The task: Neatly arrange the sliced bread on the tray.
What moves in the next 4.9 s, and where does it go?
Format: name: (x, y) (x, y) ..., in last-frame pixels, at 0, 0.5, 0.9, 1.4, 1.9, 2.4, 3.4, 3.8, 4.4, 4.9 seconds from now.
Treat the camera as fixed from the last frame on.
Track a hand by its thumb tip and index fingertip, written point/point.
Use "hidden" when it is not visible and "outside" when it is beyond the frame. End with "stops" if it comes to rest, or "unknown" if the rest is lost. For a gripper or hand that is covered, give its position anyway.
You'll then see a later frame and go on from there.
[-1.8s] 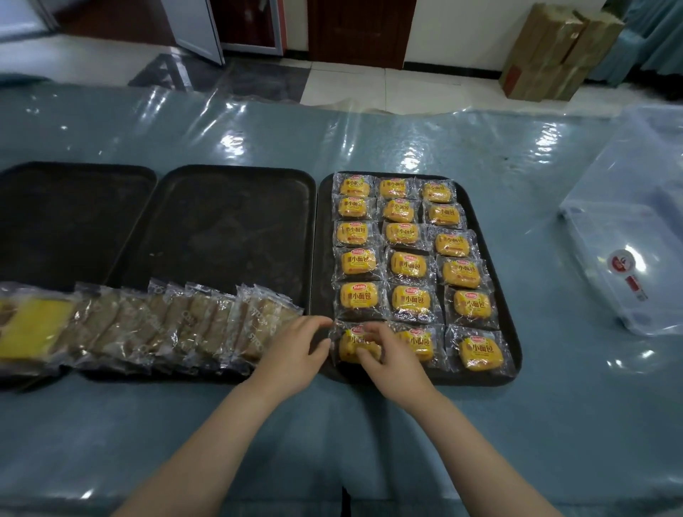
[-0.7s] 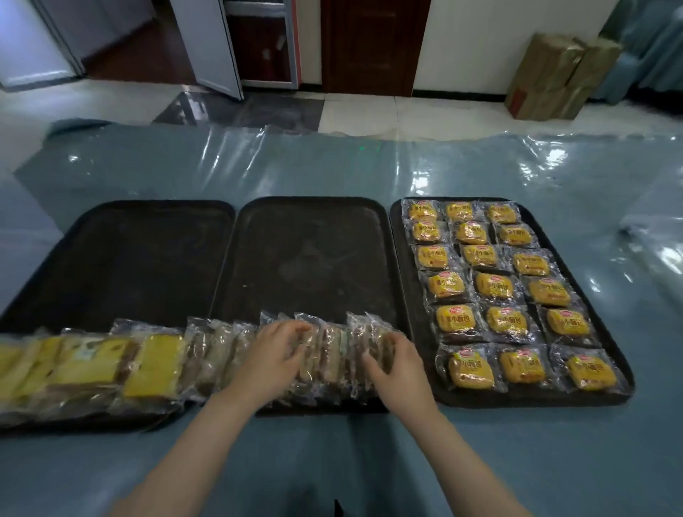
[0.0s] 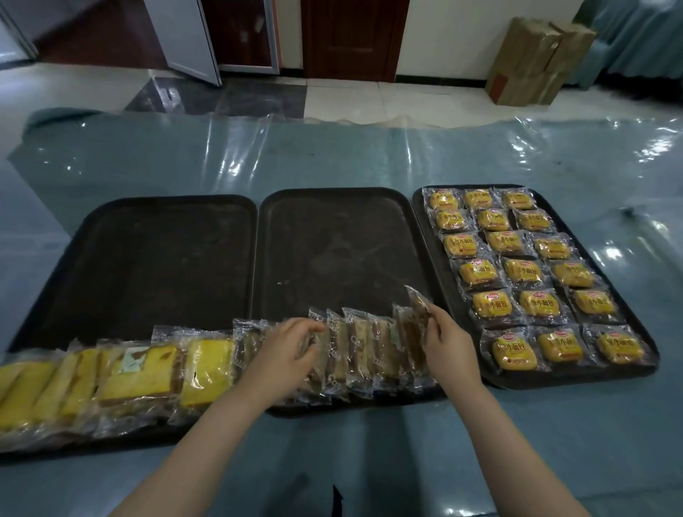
wrapped brown bread slice: (423, 325) (368, 308) (346, 299) (316, 258) (308, 241) (301, 215) (300, 208) stops
left hand: (318, 341)/(328, 324) (317, 315)/(322, 293) (318, 287)/(322, 285) (292, 259)/(293, 263) (291, 246)/(288, 247) (287, 245)/(271, 223) (296, 261)/(286, 239) (312, 290)/(308, 270) (312, 336)/(312, 309) (313, 348)/(315, 314)
right hand: (433, 319)/(425, 302) (385, 291)/(366, 285) (359, 282)/(340, 278) (337, 255)/(344, 255) (315, 258)/(306, 243) (307, 227)/(300, 217) (320, 239)/(316, 219) (346, 285)/(344, 264) (398, 325)/(403, 302) (415, 334)/(421, 317)

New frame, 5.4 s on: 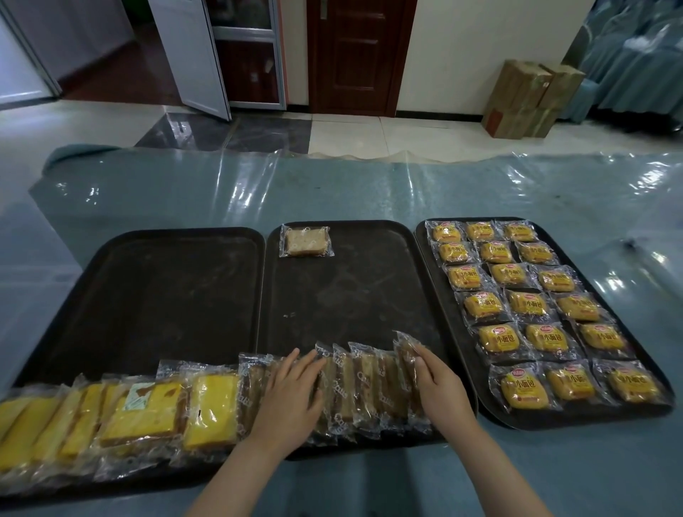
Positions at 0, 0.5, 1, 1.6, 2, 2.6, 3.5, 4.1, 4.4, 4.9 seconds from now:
wrapped brown bread slice: (412, 375) (375, 374) (355, 375) (336, 326) (340, 290) (363, 265) (355, 239) (354, 233) (354, 233) (365, 233)
left hand: (322, 384)/(326, 349) (339, 377)/(331, 336) (339, 371)/(334, 339) (322, 340)/(309, 332) (323, 303)/(310, 293) (331, 290)/(323, 271) (325, 293)/(322, 277) stops
right hand: (418, 358)/(410, 341) (385, 350)/(366, 345) (370, 350)/(355, 350) (371, 309)/(349, 317) (359, 307)/(362, 297) (382, 276)/(382, 270) (373, 242)/(382, 236) (354, 250)/(347, 240) (353, 254)/(347, 239) (361, 255)/(359, 238)

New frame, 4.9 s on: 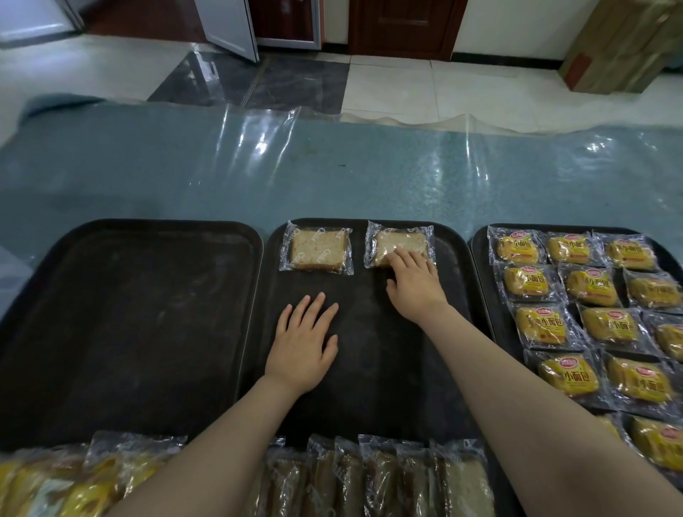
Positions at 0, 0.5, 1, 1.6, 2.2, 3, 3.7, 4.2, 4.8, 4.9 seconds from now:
wrapped brown bread slice: (465, 483) (465, 483) (465, 483) (455, 479) (451, 489) (389, 481) (336, 435) (319, 406) (324, 337) (321, 329)
left hand: (334, 334)/(334, 303) (330, 340)/(328, 312) (322, 411)/(336, 389) outside/(350, 477) outside/(348, 482) outside/(389, 512) (287, 449)/(298, 428) (275, 377)/(299, 387) (316, 383)/(317, 336) (319, 377)/(319, 330)
right hand: (391, 277)/(391, 250) (388, 294)/(391, 265) (397, 408)/(402, 369) outside/(480, 480) outside/(467, 500) outside/(381, 492) (379, 456)/(399, 419) (353, 425)/(365, 390) (348, 343)/(358, 327) (343, 334)/(354, 317)

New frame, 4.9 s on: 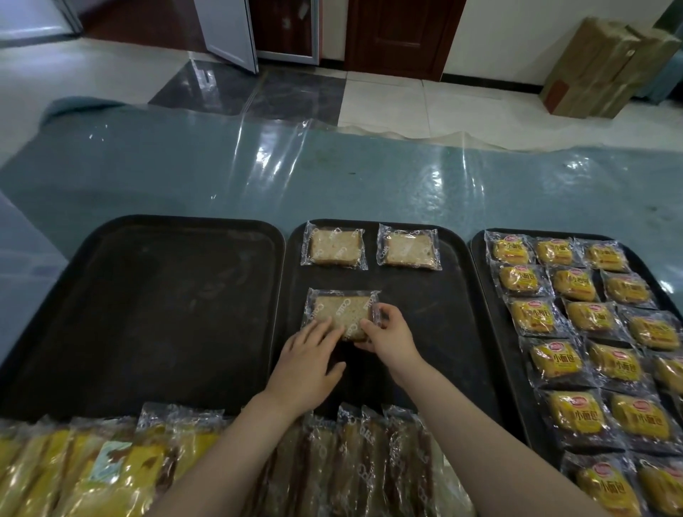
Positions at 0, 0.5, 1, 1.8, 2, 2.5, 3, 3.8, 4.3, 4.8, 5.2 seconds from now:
wrapped brown bread slice: (343, 316) (337, 292) stops
wrapped brown bread slice: (450, 485) (450, 485) (450, 485) (450, 485) (450, 485) (450, 485) (452, 483) (416, 500) (392, 474) (393, 423) (413, 366)
left hand: (345, 356)/(343, 315) (346, 331)/(340, 296) (343, 320)/(338, 288) (354, 377)/(348, 339) (354, 405)/(354, 367) (355, 461)/(368, 416) (360, 484)/(368, 426) (392, 484)/(397, 441) (378, 448)/(368, 443) (371, 397)/(362, 399) (372, 378)/(365, 351)
right hand: (363, 320)/(371, 306) (364, 315)/(359, 290) (361, 310)/(355, 279) (399, 377)/(406, 336) (418, 403)/(427, 365) (429, 473)/(460, 442) (440, 482)/(471, 455) (424, 497)/(401, 489) (479, 443)/(417, 450) (419, 456)/(415, 443) (442, 391)/(439, 386)

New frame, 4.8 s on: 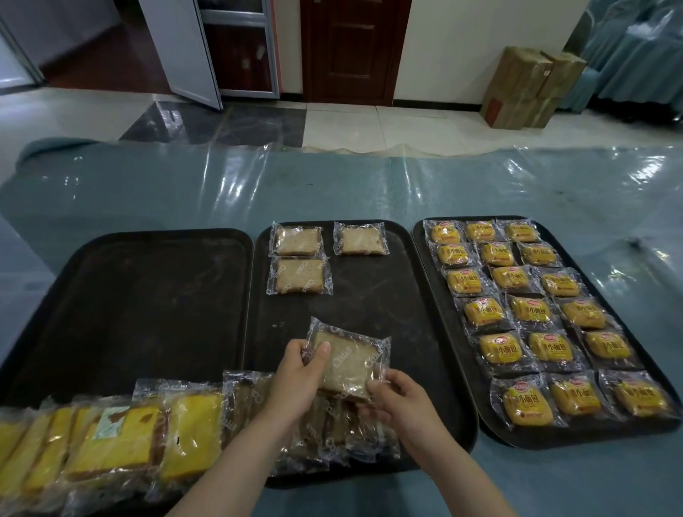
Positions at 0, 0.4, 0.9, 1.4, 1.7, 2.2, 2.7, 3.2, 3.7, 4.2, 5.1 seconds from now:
wrapped brown bread slice: (347, 362) (362, 322) (366, 288) (363, 274) stops
wrapped brown bread slice: (374, 432) (374, 432) (374, 432) (374, 432) (374, 432) (374, 432) (374, 432) (374, 432) (368, 395) (368, 397) (350, 399)
left hand: (326, 341)/(321, 347) (329, 333)/(323, 315) (314, 328)/(306, 311) (314, 332)/(305, 312) (310, 330)/(305, 311) (310, 327)/(305, 316) (315, 354)/(315, 336) (313, 393)/(321, 364) (318, 414)/(323, 377) (319, 418)/(324, 382) (324, 392)/(321, 343)
right hand: (369, 384)/(367, 378) (387, 338)/(385, 335) (386, 297)/(389, 292) (385, 278)/(387, 277) (384, 277)/(388, 279) (393, 280)/(411, 268) (386, 330)/(392, 319) (369, 386)/(383, 368) (342, 422)/(375, 382) (353, 421)/(374, 391) (357, 402)/(345, 382)

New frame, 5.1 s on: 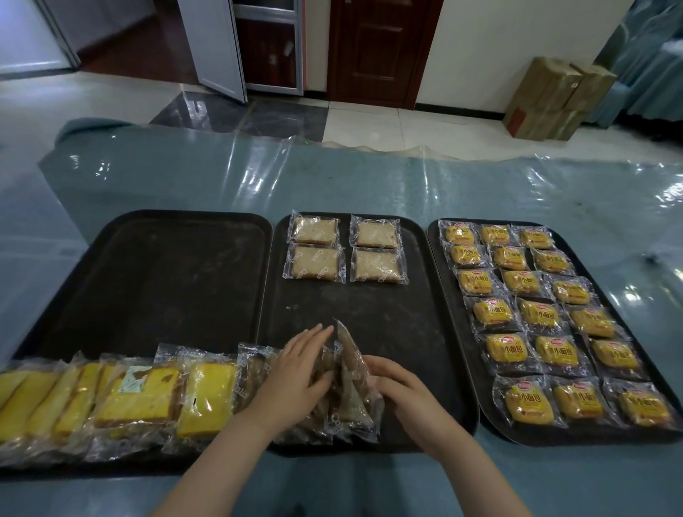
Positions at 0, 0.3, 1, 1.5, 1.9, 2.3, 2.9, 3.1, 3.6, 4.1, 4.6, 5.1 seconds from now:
wrapped brown bread slice: (357, 378) (357, 365) (326, 305) (315, 296) stops
wrapped brown bread slice: hidden (357, 401) (357, 401) (357, 401) (357, 401) (357, 401) (357, 401) (357, 401) (355, 384) (353, 389) (360, 374) (356, 375)
left hand: (334, 370)/(334, 323) (336, 351)/(339, 322) (311, 302)/(292, 295) (304, 296)/(285, 282) (303, 302)/(287, 291) (305, 307)/(287, 288) (314, 332)/(308, 309) (318, 347)/(310, 317) (327, 375)/(332, 352) (347, 388)/(340, 352) (346, 376)/(355, 343) (340, 360)/(354, 333)
right hand: (365, 379)/(355, 361) (375, 348)/(348, 353) (352, 309)/(356, 300) (341, 298)/(345, 292) (340, 297)/(347, 291) (344, 298)/(351, 289) (352, 339)/(357, 323) (352, 362)/(367, 339) (346, 390)/(374, 362) (362, 400)/(380, 370) (370, 379)/(391, 352) (380, 372)/(379, 364)

